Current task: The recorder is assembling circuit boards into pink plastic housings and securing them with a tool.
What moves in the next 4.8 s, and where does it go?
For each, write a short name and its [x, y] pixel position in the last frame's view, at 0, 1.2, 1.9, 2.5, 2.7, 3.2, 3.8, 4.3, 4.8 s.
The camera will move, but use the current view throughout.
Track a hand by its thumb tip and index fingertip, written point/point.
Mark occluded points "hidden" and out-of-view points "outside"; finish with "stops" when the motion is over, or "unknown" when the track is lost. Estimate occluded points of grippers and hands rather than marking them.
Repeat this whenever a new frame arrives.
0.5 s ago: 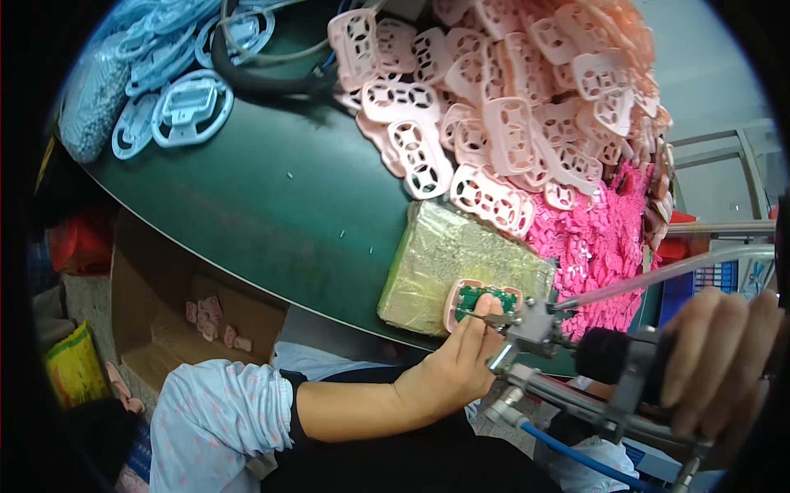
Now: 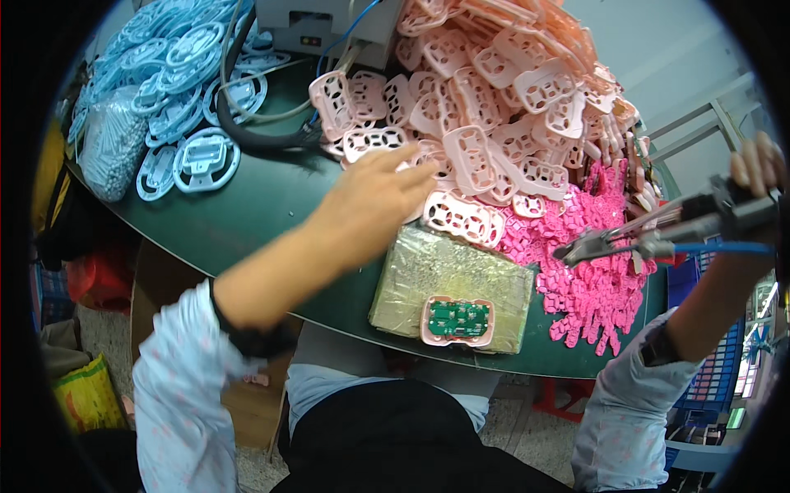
pale pink perforated housing shell: hidden [394, 189] [528, 299] [520, 348] [522, 352] [495, 355] [502, 283] [468, 282] [481, 268]
hot pink button insert: hidden [579, 220] [532, 320] [483, 332] [482, 335] [469, 352] [466, 275] [460, 254] [442, 274]
left hand: [390, 214]/[424, 190] [352, 206]/[376, 182] [452, 249]/[483, 276] [474, 295]/[491, 320] [474, 299]/[492, 324] [469, 300]/[487, 321] [469, 297]/[473, 243] [448, 251]/[476, 235] [462, 320]/[450, 209]

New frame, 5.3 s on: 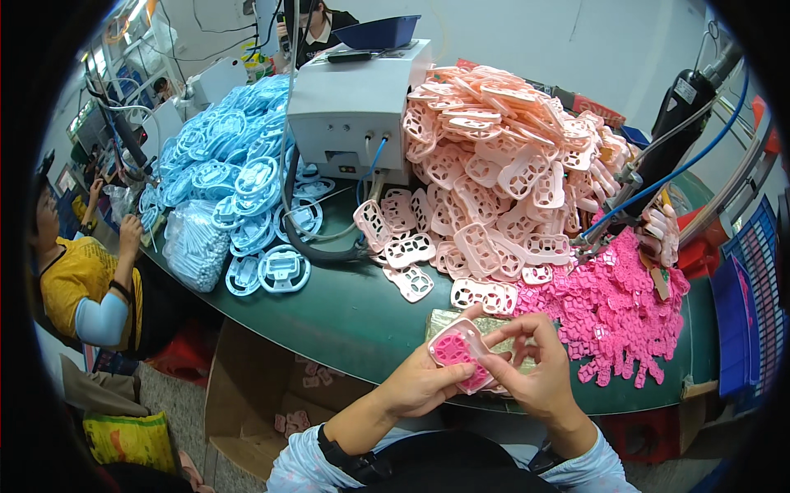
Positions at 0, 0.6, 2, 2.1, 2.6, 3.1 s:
pale pink perforated housing shell: [463, 356] [448, 404] [607, 345] [621, 351] [613, 361] [560, 480]
hot pink button insert: [460, 357] [444, 404] [604, 343] [619, 349] [608, 363] [557, 481]
left hand: [477, 365]/[484, 314] [451, 413]/[465, 390] [620, 347]/[611, 344] [632, 351]/[623, 342] [622, 357]/[615, 342] [567, 482]/[558, 470]
right hand: [486, 356]/[504, 327] [546, 379]/[546, 368] [619, 391]/[618, 393] [635, 386]/[634, 388] [634, 336]/[636, 342] [646, 387]/[645, 388]

